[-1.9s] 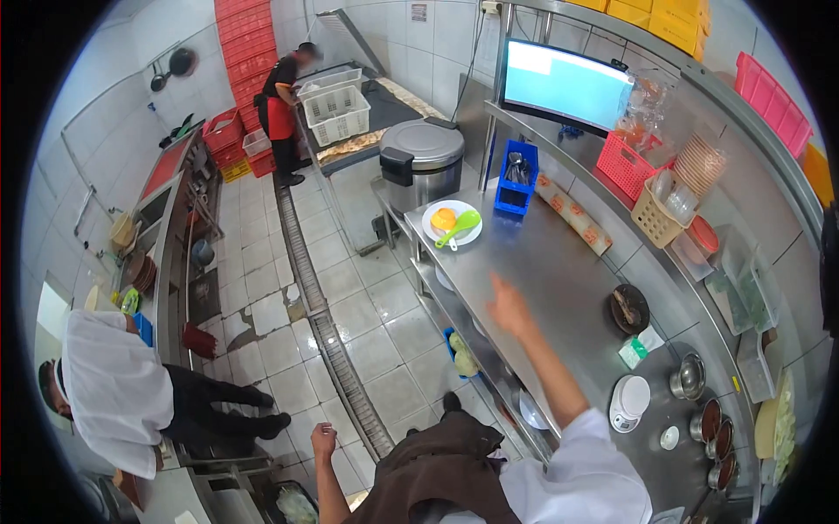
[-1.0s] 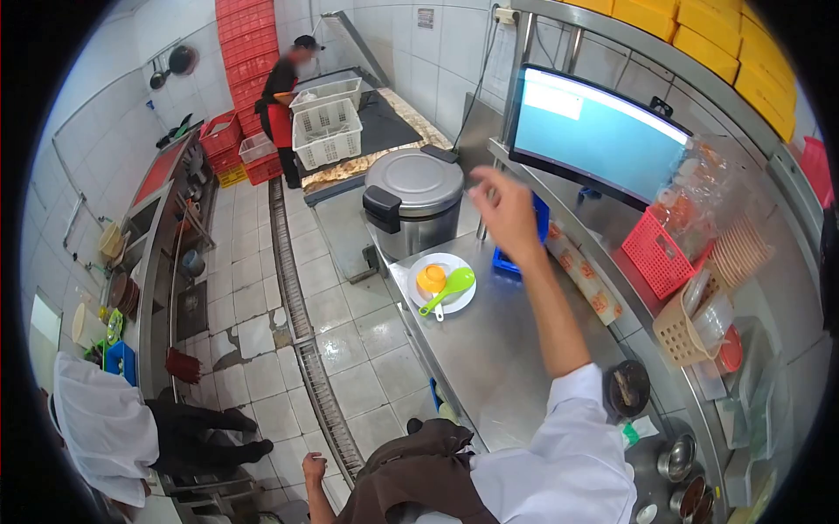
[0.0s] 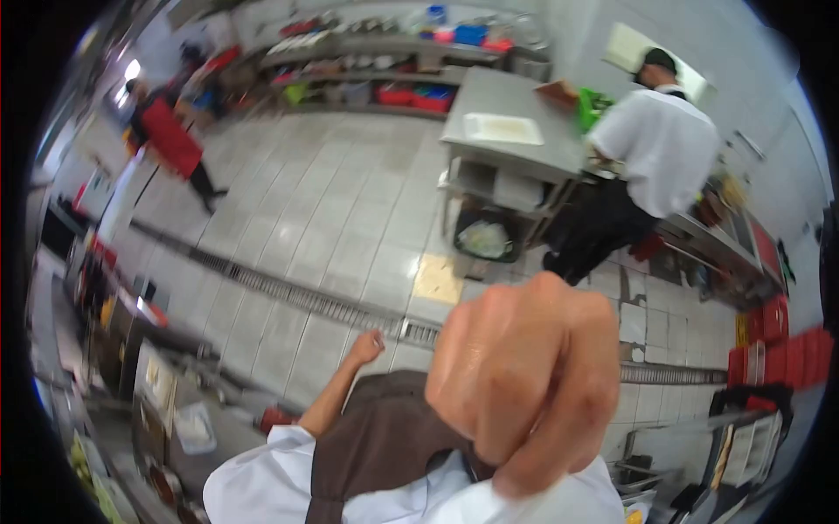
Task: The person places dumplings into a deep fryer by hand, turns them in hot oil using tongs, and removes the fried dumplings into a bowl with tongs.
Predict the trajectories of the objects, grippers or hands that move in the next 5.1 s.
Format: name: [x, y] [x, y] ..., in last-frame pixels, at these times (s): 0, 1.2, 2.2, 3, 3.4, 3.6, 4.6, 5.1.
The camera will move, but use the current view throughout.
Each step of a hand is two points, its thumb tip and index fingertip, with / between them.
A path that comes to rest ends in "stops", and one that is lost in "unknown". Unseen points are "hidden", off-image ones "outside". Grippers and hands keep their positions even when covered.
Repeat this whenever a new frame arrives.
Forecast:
metal tongs: hidden hidden hidden hidden hidden hidden [118, 371] [106, 355]
golden fried dumpling: hidden [127, 393] [127, 393] [127, 393] [127, 393] [127, 393] [127, 393] [112, 379]
left hand: [383, 345]/[383, 337] [177, 332]/[175, 333] [138, 357]/[139, 364] [135, 346]/[135, 353] [138, 342]/[139, 350] [137, 342]/[137, 350] stops
right hand: [549, 480]/[520, 488] [64, 249]/[66, 254] [72, 329]/[69, 331] [93, 349]/[92, 352] [88, 351]/[89, 355] [84, 343]/[85, 348] [121, 361]/[124, 360] [111, 341]/[111, 341]

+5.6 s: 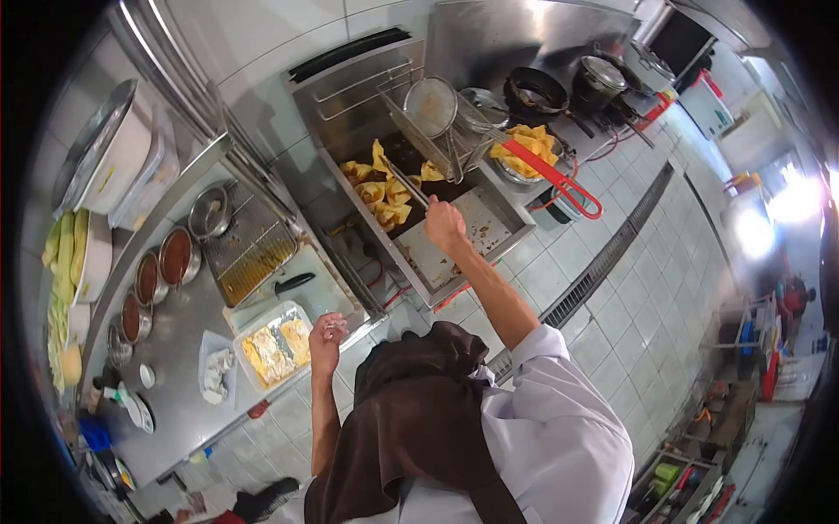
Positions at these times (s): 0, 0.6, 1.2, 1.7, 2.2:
metal tongs: [406, 181] [409, 189] [421, 155] [576, 117] [562, 165]
golden fried dumpling: [380, 157] [388, 167] [387, 117] [551, 101] [550, 127]
left hand: [340, 331]/[339, 316] [328, 313]/[327, 301] [340, 309]/[342, 297] [355, 295]/[356, 284] [379, 299]/[377, 289]
right hand: [431, 213]/[436, 207] [434, 221]/[438, 214] [452, 205]/[461, 197] [596, 139]/[600, 141] [583, 195]/[587, 189]

